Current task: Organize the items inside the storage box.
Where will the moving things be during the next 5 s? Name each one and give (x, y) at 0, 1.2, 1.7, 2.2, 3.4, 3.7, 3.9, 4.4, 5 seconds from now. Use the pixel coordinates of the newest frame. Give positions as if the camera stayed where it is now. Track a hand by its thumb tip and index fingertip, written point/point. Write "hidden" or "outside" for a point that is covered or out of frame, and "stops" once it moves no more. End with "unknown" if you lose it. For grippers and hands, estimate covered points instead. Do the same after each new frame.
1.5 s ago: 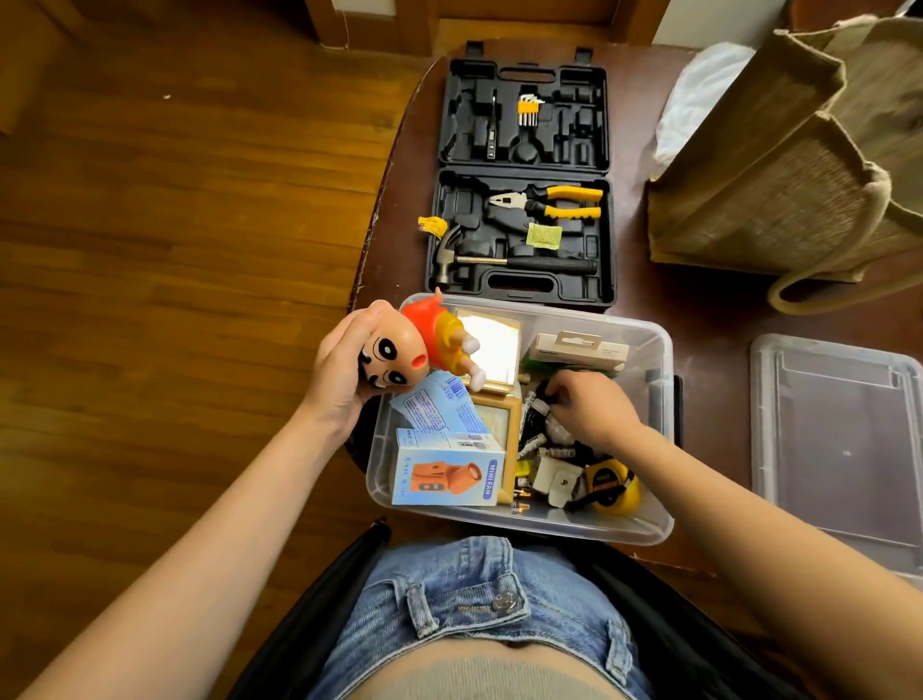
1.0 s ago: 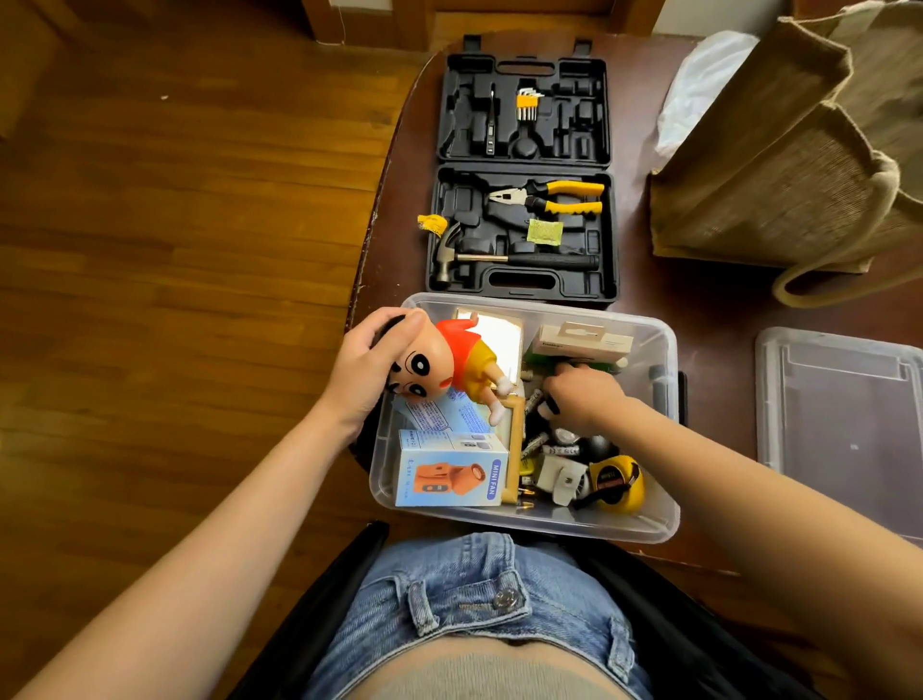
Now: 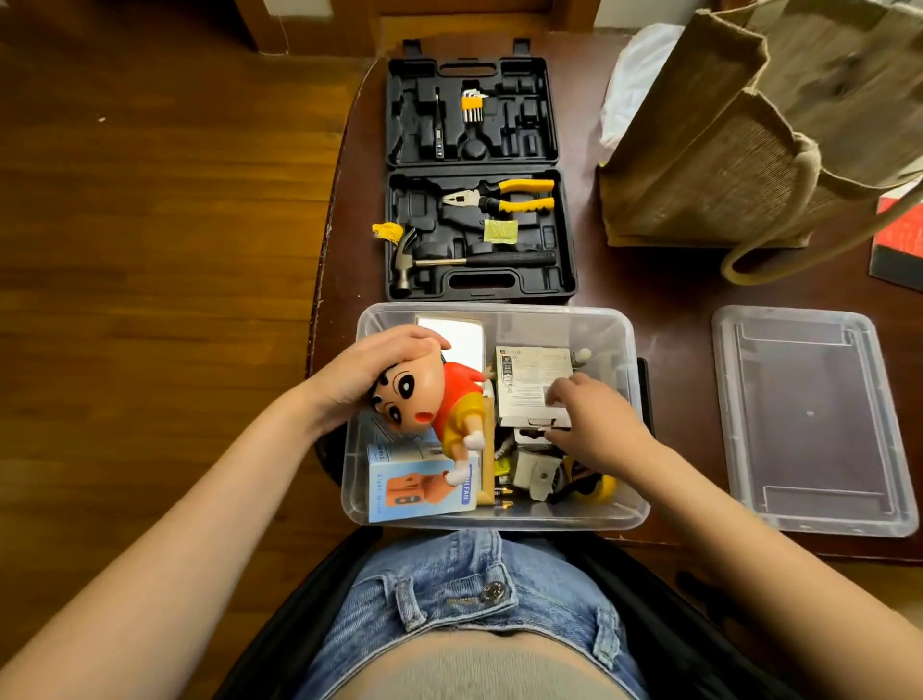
cartoon boy doll: (433, 400) (477, 381) (482, 373) (486, 376) stops
flat beige retail package: (534, 385) (539, 332) (549, 332) stops
left hand: (432, 346)/(453, 348) (507, 335)/(504, 355) (518, 332)/(501, 350) (520, 330)/(505, 350) (517, 330)/(501, 355) (518, 327)/(512, 345) (520, 330)/(503, 353) (516, 330)/(502, 353) (513, 332)/(509, 350)
right hand: (544, 428)/(543, 396) (559, 345)/(564, 347) (570, 407)/(566, 407) (559, 422)/(554, 418) (518, 394)/(528, 398) (551, 390)/(551, 383) (536, 394)/(528, 390) (541, 394)/(535, 370) (540, 400)/(534, 371)

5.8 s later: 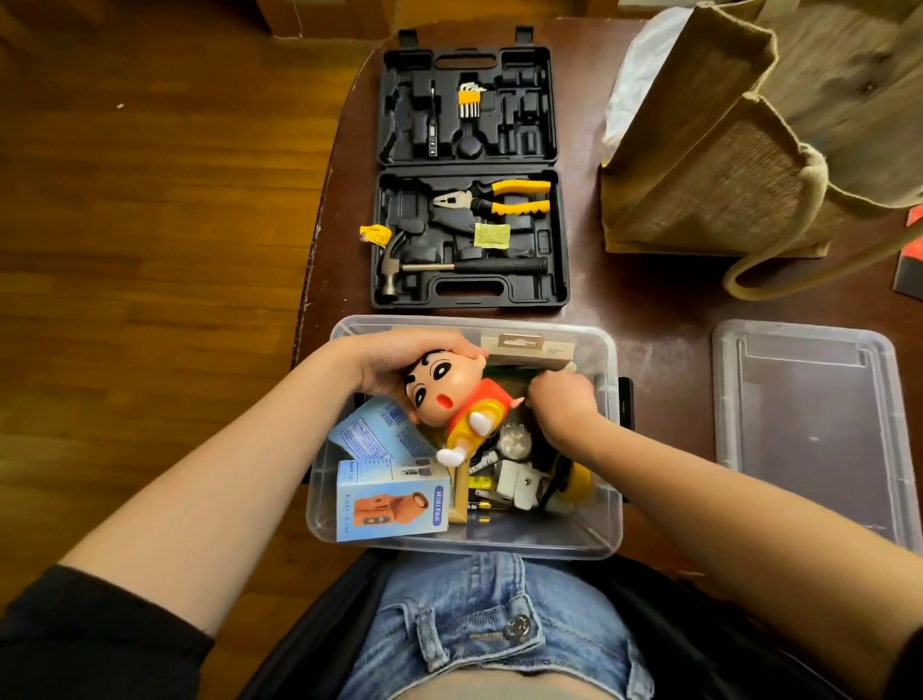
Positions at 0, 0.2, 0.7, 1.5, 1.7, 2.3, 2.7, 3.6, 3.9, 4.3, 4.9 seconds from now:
right hand: (552, 394)/(544, 395) (538, 414)/(534, 390) (534, 419)/(535, 389) (489, 396)/(484, 404) (482, 389)/(482, 396) (553, 399)/(543, 397) (546, 425)/(539, 422) (494, 440)/(495, 425) (565, 396)/(554, 396) (546, 390)/(544, 393) (545, 396)/(538, 402)

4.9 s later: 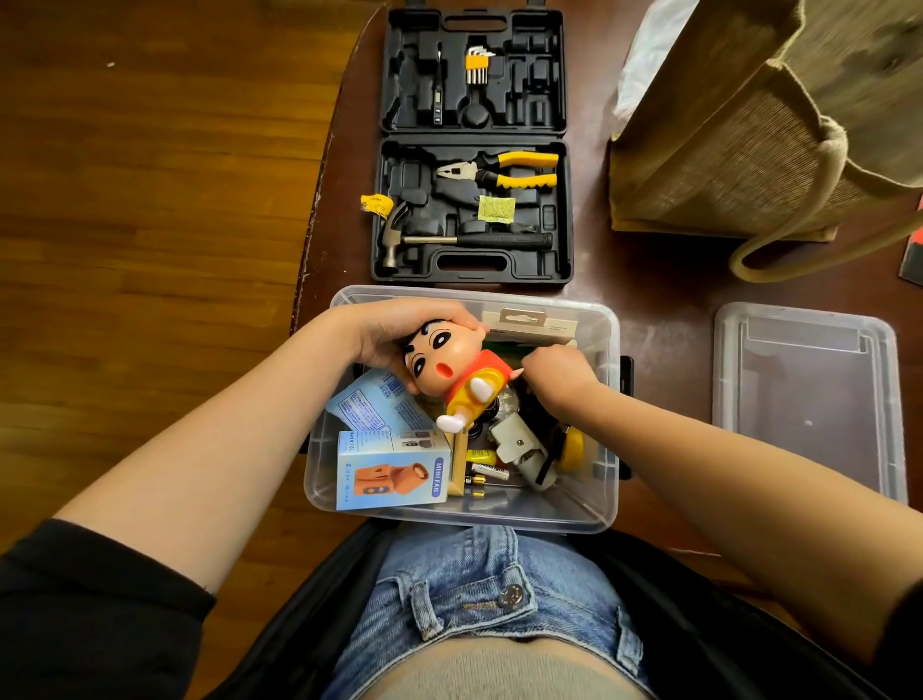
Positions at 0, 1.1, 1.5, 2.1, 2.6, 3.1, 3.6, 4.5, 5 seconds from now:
cartoon boy doll: (456, 369) (456, 369) (458, 369) (367, 326) (391, 370) (384, 381) stops
coiled black cable: hidden hidden hidden (420, 352) (424, 418) (409, 436) (409, 436) (413, 432) (415, 433)
grey plastic gadget: (521, 446) (513, 435) (511, 447) (496, 397) (448, 350) hidden hidden hidden hidden
left hand: (484, 326)/(479, 343) (483, 327)/(478, 343) (484, 329)/(477, 344) (390, 277)/(431, 286) (424, 324)/(459, 332) (429, 339)/(450, 350) stops
right hand: (546, 373)/(538, 378) (511, 448)/(539, 451) (487, 432)/(519, 434) (505, 338)/(504, 369) (440, 340)/(439, 349) (535, 394)/(533, 411) (540, 455)/(540, 439) (558, 392)/(546, 395) (545, 395)/(531, 384)

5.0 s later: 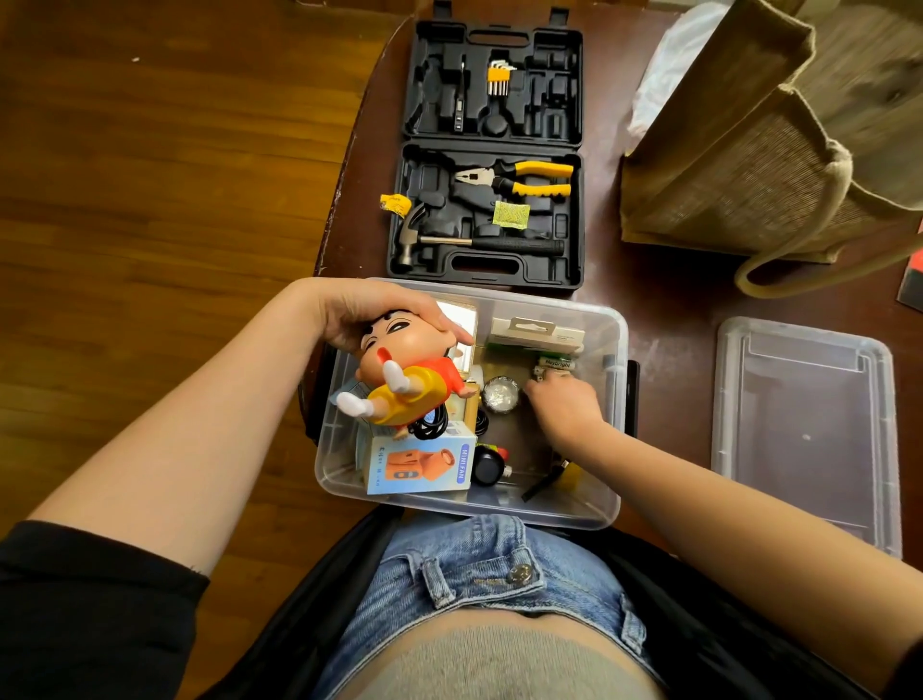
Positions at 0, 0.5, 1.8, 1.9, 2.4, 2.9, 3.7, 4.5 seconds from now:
right hand: (551, 396)/(537, 385) (538, 415)/(531, 369) (556, 404)/(559, 395) (559, 399)/(557, 397) (540, 367)/(550, 366) (535, 348)/(534, 344) (534, 352)/(533, 347) (455, 461)/(454, 437)

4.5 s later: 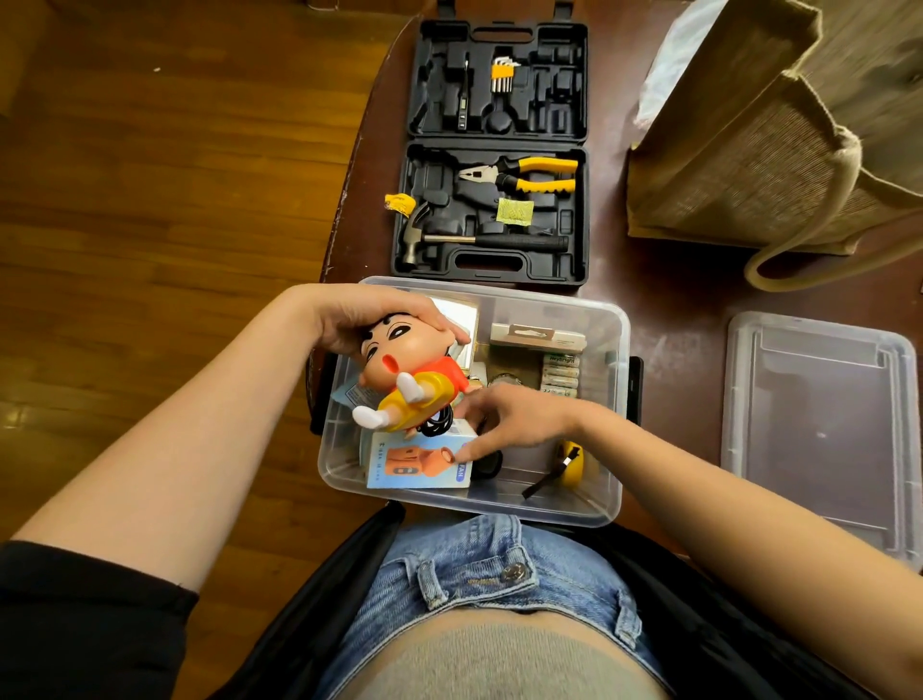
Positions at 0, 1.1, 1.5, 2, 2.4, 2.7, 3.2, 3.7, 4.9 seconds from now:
light blue Q88 product box: (420, 459) (530, 358) (527, 350) (529, 363) (520, 356) (524, 350) (524, 358) stops
round black gadget: (487, 463) (487, 463) (487, 463) (487, 463) (487, 463) (487, 463) (487, 463) (487, 463) (520, 472)
right hand: (455, 457)/(455, 434) (530, 377)/(536, 326) (535, 377)/(528, 330) (534, 389)/(533, 344) (542, 378)/(531, 338) (541, 367)/(529, 339) (526, 386)/(522, 379) (498, 416)/(486, 401) (501, 466)/(512, 453)

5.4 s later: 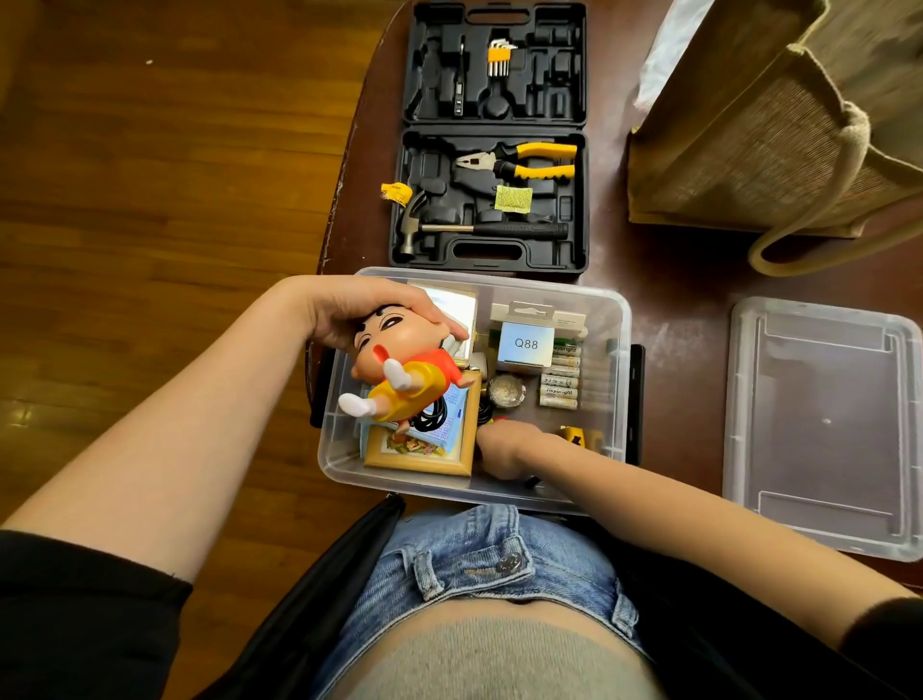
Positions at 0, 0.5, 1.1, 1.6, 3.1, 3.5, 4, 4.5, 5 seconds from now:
cartoon boy doll: (401, 362) (406, 363) (406, 364) (402, 366) (407, 400) (474, 423) (518, 431) (516, 441) (514, 443)
coiled black cable: (428, 414) (429, 414) (430, 414) (428, 417) hidden hidden (497, 373) (499, 377) (491, 380)
grey plastic gadget: hidden hidden hidden hidden (495, 429) (526, 414) hidden hidden hidden
blue paper leaflet: (436, 430) (436, 430) (436, 430) (436, 430) (436, 430) (436, 430) (436, 430) (415, 423) (424, 425)
left hand: (442, 322)/(462, 338) (442, 321)/(463, 339) (440, 322)/(464, 338) (439, 324)/(463, 340) (429, 352)/(452, 355) (503, 370)/(512, 369) (456, 339)/(458, 364) (423, 381)/(396, 377) (429, 399)/(417, 387)
right hand: (476, 460)/(479, 457) (566, 399)/(560, 400) (558, 399)/(553, 400) (490, 406)/(476, 405) (475, 388)/(485, 385) (529, 399)/(518, 396) (526, 377)/(505, 378) (514, 378)/(512, 391) (498, 371)/(499, 385)

